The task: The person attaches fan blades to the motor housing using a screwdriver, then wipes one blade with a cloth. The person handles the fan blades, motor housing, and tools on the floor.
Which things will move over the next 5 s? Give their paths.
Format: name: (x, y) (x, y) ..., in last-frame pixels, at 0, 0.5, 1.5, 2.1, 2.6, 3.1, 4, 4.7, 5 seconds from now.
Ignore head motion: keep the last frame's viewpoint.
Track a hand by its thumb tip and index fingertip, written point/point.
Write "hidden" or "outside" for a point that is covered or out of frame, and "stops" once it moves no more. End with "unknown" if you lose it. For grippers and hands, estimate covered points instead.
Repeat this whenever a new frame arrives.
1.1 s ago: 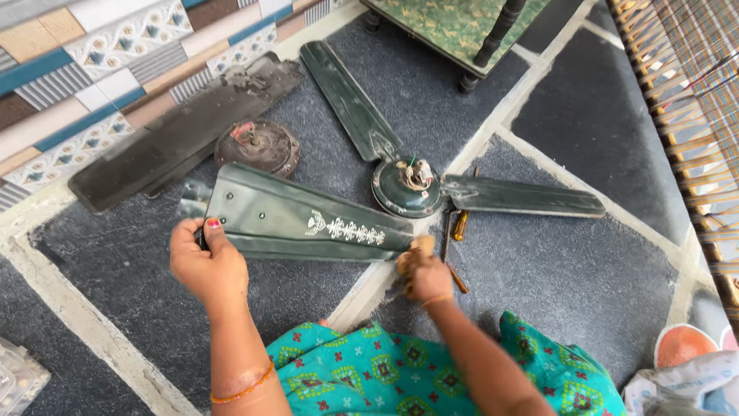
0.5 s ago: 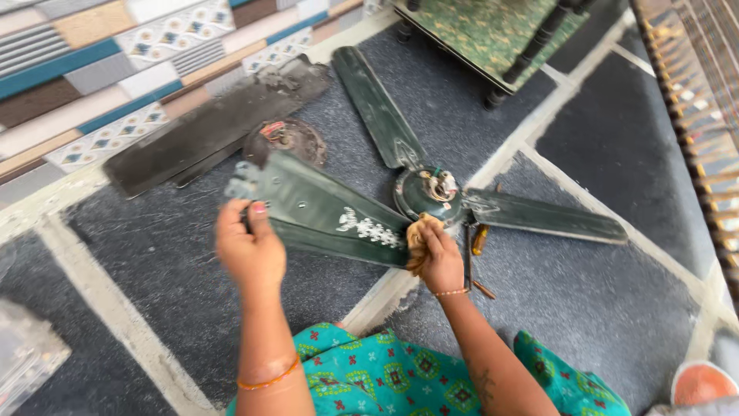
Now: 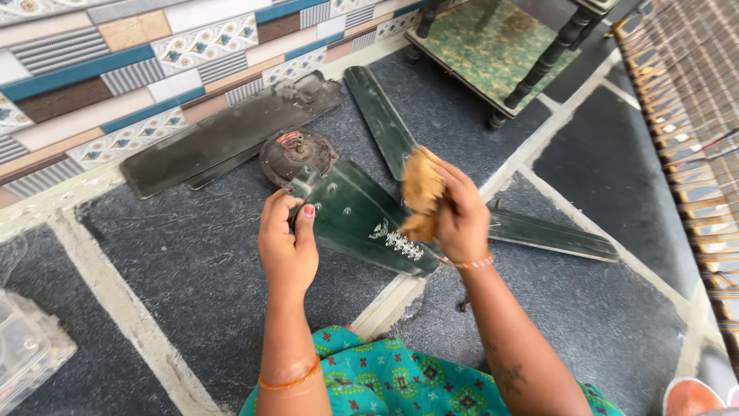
detached green fan blade: (364, 222) (359, 225) (398, 248) (401, 254) (412, 254) (415, 253) (362, 248) (361, 239) (358, 243)
yellow-tan cloth: (421, 193) (407, 242) (345, 215) (341, 216) (341, 204) (351, 204) (366, 203) (401, 229) (369, 219)
left hand: (309, 206)/(302, 201) (321, 206)/(315, 198) (295, 204)/(317, 172) (290, 211)/(306, 174) (299, 214)/(315, 174) (308, 214)/(313, 173) (320, 219)/(323, 177) (302, 208)/(302, 176) (301, 211)/(302, 175)
right hand: (444, 203)/(438, 178) (399, 251)/(403, 222) (363, 253)/(350, 226) (351, 250)/(339, 233) (348, 208)/(336, 181) (354, 222)/(337, 203) (373, 198)/(359, 171) (402, 248)/(393, 220) (383, 258)/(365, 235)

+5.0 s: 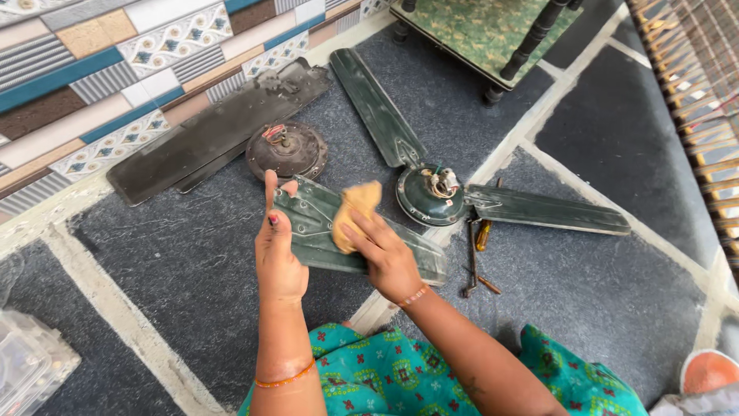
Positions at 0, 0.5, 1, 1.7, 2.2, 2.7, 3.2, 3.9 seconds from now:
detached green fan blade: (341, 240) (342, 238) (345, 237) (351, 235) (352, 232) (354, 234) stops
yellow-tan cloth: (356, 213) (365, 238) (424, 263) (430, 270) (446, 275) (437, 267) (440, 258) (436, 247)
left hand: (274, 213)/(278, 175) (264, 208)/(270, 180) (260, 208)/(272, 183) (261, 208)/(266, 183) (257, 213)/(272, 186) (266, 216)/(268, 177) (264, 215)/(269, 173) (273, 219)/(299, 193)
right hand: (374, 251)/(351, 230) (382, 273)/(365, 258) (423, 292)/(409, 272) (433, 302)/(423, 279) (452, 300)/(444, 274) (441, 278)/(439, 254) (446, 273)/(441, 248) (441, 255)/(442, 235)

